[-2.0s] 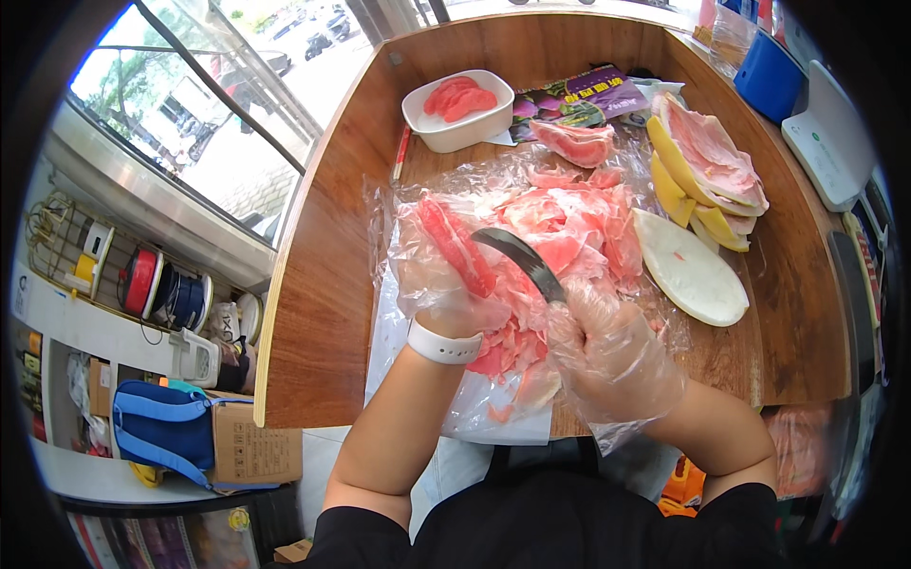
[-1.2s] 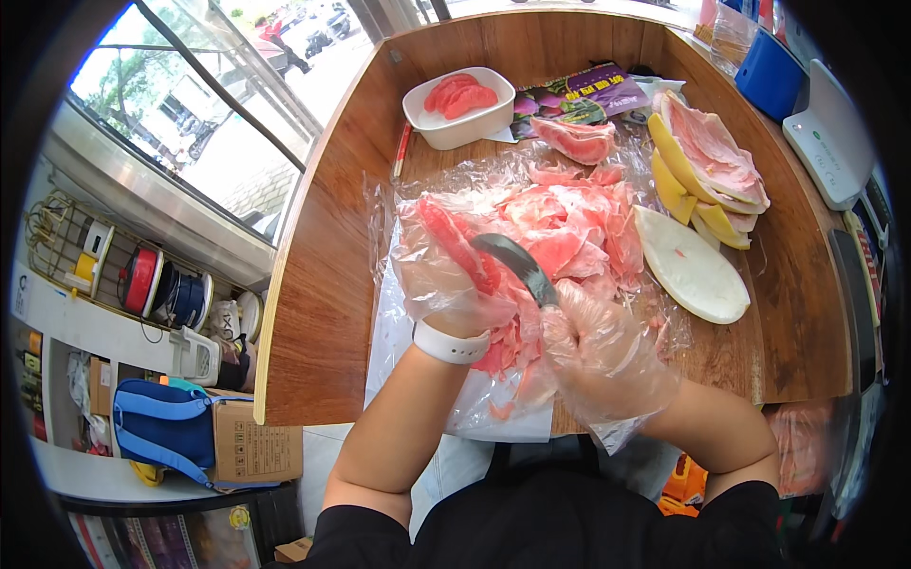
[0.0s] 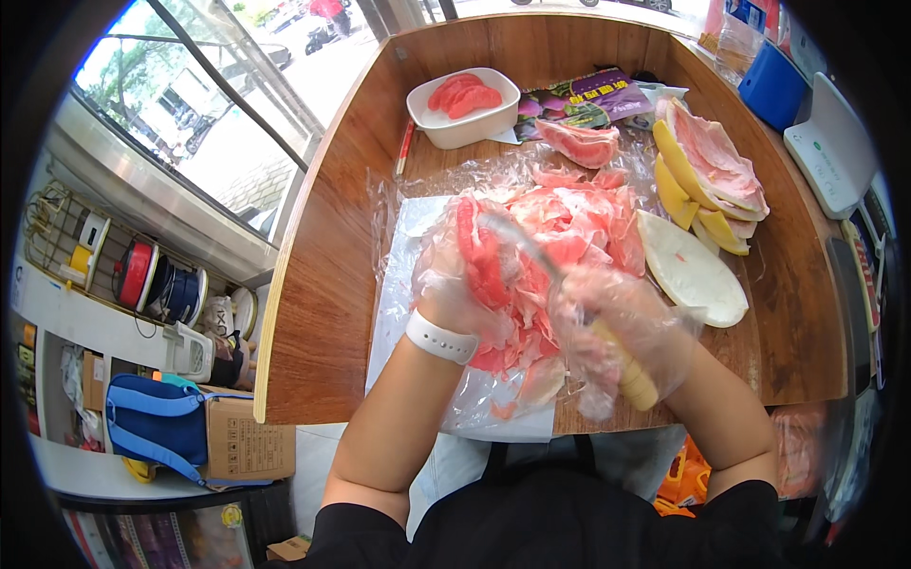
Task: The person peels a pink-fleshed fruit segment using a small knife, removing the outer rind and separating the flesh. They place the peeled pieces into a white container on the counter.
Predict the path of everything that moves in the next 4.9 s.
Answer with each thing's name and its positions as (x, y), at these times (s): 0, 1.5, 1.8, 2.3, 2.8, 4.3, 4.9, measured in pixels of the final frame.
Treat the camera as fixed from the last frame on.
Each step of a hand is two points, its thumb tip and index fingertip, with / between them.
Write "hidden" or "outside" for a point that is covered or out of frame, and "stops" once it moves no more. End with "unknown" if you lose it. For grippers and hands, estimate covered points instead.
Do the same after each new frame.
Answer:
curved knife with wooden handle: (558, 279) (592, 221) (579, 275) (590, 282) (586, 293) (536, 292) (526, 282)
peeled pink pomelo segment: (480, 253) (506, 283) (506, 314) (519, 330) (519, 335) (490, 262) (511, 262)
left hand: (471, 211)/(491, 214) (505, 250)/(535, 224) (548, 310)/(565, 268) (558, 293)/(586, 273) (554, 282)/(590, 266) (523, 248)/(526, 219) (474, 206)/(533, 196)
right hand: (575, 295)/(578, 319) (604, 239)/(602, 252) (597, 282)/(605, 282) (601, 289)/(621, 286) (594, 304)/(617, 302) (573, 299)/(553, 266) (573, 301)/(557, 262)

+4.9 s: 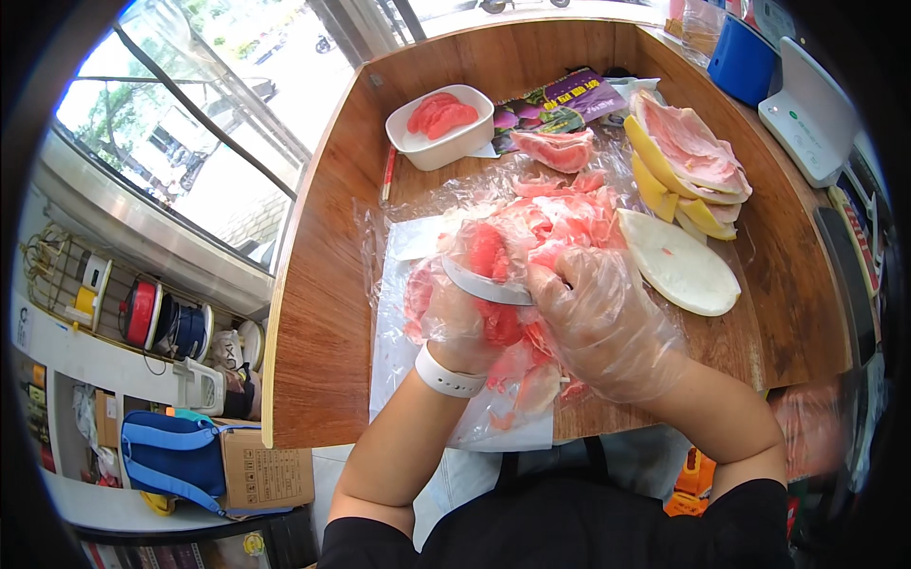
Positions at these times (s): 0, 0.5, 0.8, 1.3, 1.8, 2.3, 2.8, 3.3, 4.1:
curved knife with wooden handle: (512, 294) (518, 283) (520, 275) (581, 199) (538, 262) (582, 231) (578, 244) (535, 280) (534, 292)
peeled pink pomelo segment: (492, 277) (488, 288) (497, 289) (506, 292) (496, 300) (505, 288) (523, 291) (453, 274) (431, 264)
left hand: (451, 227)/(508, 211) (459, 228)/(498, 231) (475, 230)/(508, 239) (498, 258)/(498, 243) (513, 282)/(507, 255) (493, 238)/(511, 237) (504, 236)/(521, 267) (431, 247)/(456, 231) (408, 251)/(415, 224)
right hand: (561, 308)/(539, 272) (571, 301)/(542, 251) (564, 292)/(535, 245) (583, 230)/(581, 247) (554, 281)/(549, 303) (559, 263)/(556, 259) (557, 289)/(548, 282) (562, 302)/(577, 311) (562, 314)/(586, 323)

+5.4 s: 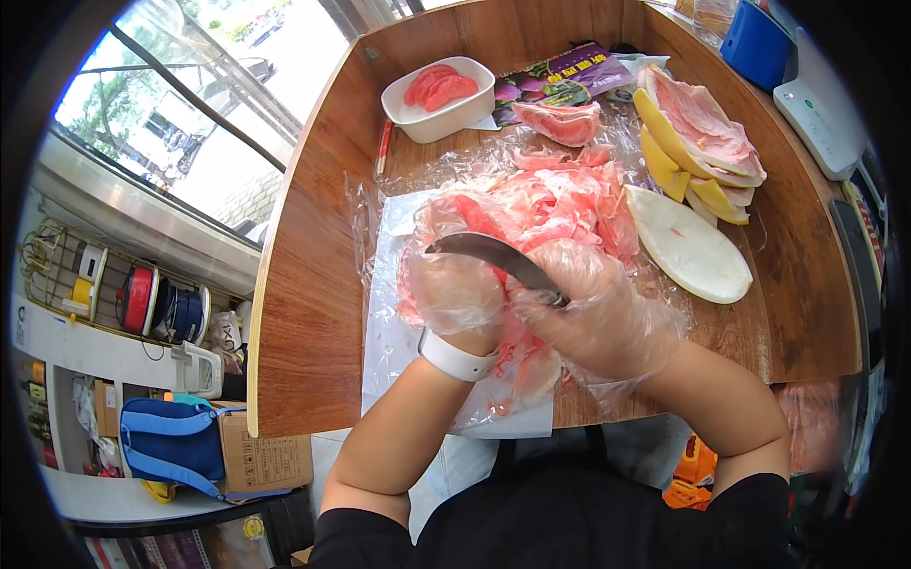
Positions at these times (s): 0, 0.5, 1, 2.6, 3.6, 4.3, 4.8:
curved knife with wooden handle: (535, 279) (538, 267) (536, 265) (520, 265) (563, 205) (550, 218) (543, 226)
peeled pink pomelo segment: (481, 228) (501, 258) (500, 256) (447, 247) (515, 207) (507, 193) (491, 189)
left hand: (485, 233)/(469, 212) (485, 227)/(473, 212) (486, 226)/(474, 209) (455, 209)/(484, 204) (483, 220)/(503, 182) (483, 223)/(502, 190) (467, 218)/(476, 178)
right hand: (523, 305)/(518, 273) (524, 294)/(525, 282) (527, 312)/(518, 284) (531, 296)/(527, 289) (579, 260)/(566, 226) (563, 245)/(557, 245) (559, 247)/(562, 258)

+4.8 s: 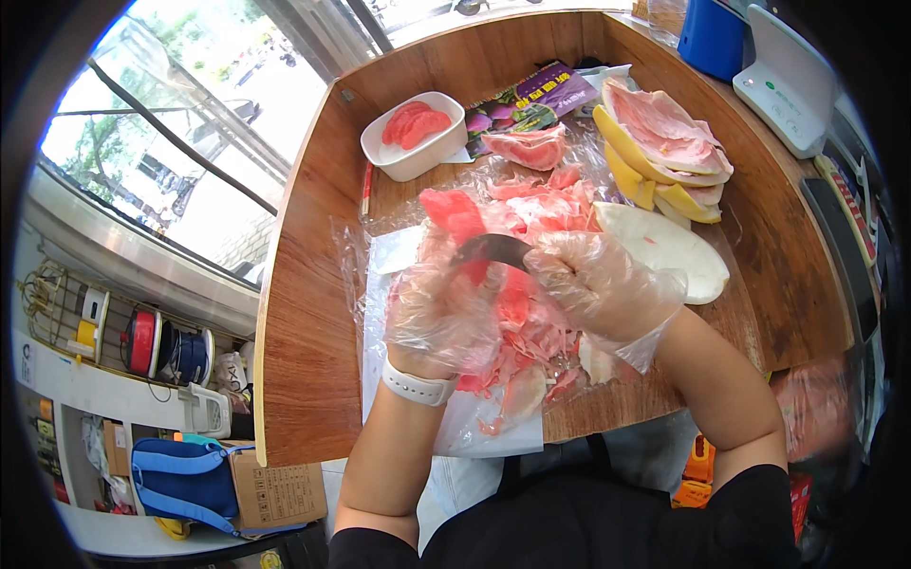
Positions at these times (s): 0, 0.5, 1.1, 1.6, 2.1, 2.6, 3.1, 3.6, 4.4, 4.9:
curved knife with wooden handle: (515, 253) (531, 249) (552, 222) stops
peeled pink pomelo segment: (461, 225) (442, 220) (468, 220) (456, 221) (486, 227) (452, 71) (425, 135) stops
pomelo segment with pale membrane: (401, 313) (401, 313) (401, 313) (401, 313) (401, 313) (401, 313) (401, 313) (401, 313) (401, 313) (388, 204)
left hand: (443, 254)/(449, 215) (437, 240)/(424, 194) (480, 248)/(432, 205) (470, 246)/(422, 201) (520, 263)/(473, 211) (545, 274)/(511, 216) (589, 317)/(577, 250) (564, 291)/(563, 258) (581, 383)/(591, 367) (440, 287)/(387, 264)
right hand: (531, 272)/(538, 281) (555, 257)/(550, 255) (527, 278)/(529, 256) (558, 249)/(566, 248) (540, 263)/(532, 203) (470, 91)/(468, 62) (436, 124)/(430, 120) (503, 98)/(518, 94) (456, 272)/(435, 260) (415, 227)/(415, 207)

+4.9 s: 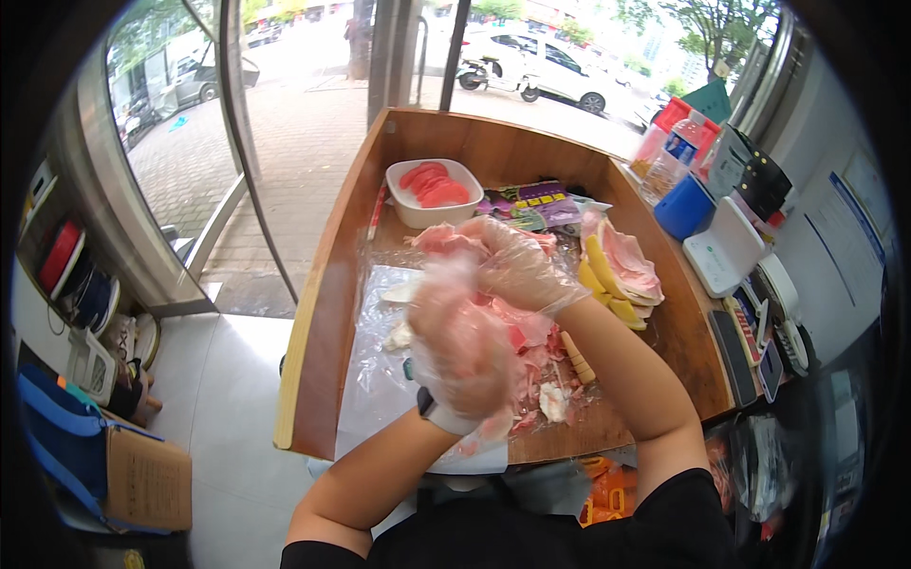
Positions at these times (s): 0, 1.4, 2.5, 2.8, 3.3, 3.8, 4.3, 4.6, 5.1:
pomelo segment with pale membrane: (448, 243) (527, 305) (529, 320) (525, 313) (524, 317) (513, 352) (500, 364) (503, 316) (512, 319)
left hand: (482, 321)/(467, 289) (529, 319)/(526, 316) (521, 332)/(516, 333) (522, 318)/(513, 324) (524, 329)/(519, 327) (502, 352)/(521, 326) (507, 358)/(505, 367) (501, 293)/(502, 303) (521, 313)/(505, 311)
right hand: (455, 270)/(453, 253) (530, 315)/(519, 309) (542, 321)/(535, 317) (527, 319)/(517, 309) (530, 337)/(516, 316) (536, 332)/(530, 318) (544, 302)/(538, 291) (540, 303)/(536, 283) (523, 331)/(522, 327)

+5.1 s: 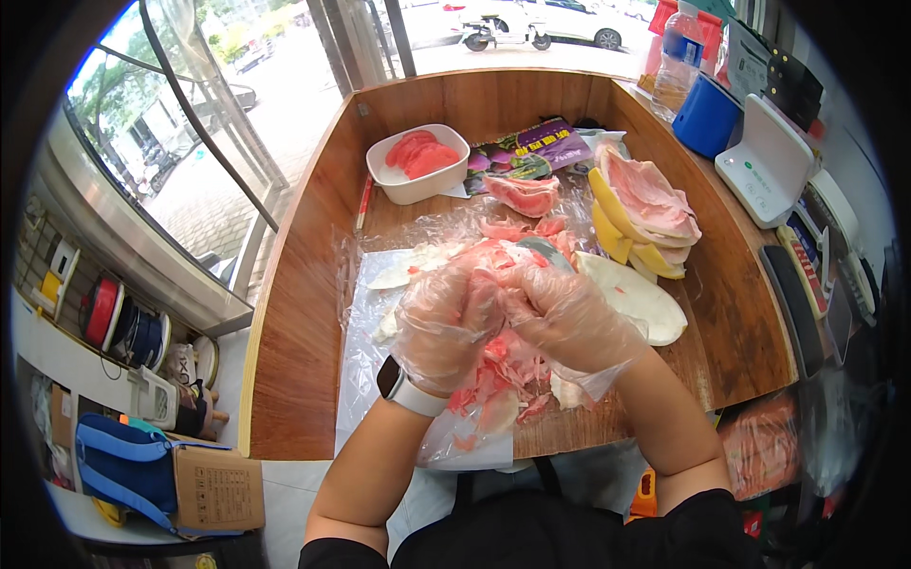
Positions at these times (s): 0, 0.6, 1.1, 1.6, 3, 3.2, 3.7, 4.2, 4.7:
pomelo segment with pale membrane: (490, 293) (419, 288) (445, 275) (450, 276) (495, 312) (497, 318) (499, 291) (485, 300) (448, 299)
left hand: (498, 284)/(484, 284) (386, 259)/(408, 264) (412, 248)/(429, 221) (435, 261)/(448, 234) (479, 276)/(486, 254) (486, 280)/(497, 263) (496, 288)/(502, 276) (453, 283)/(460, 269) (414, 280)/(426, 258)
right hand: (508, 304)/(509, 299) (499, 307)/(507, 313) (557, 246)/(535, 238) (547, 261)/(534, 255) (512, 284)/(507, 268) (513, 286)/(512, 275) (508, 292)/(501, 281) (514, 279)/(502, 288) (491, 284)/(481, 293)

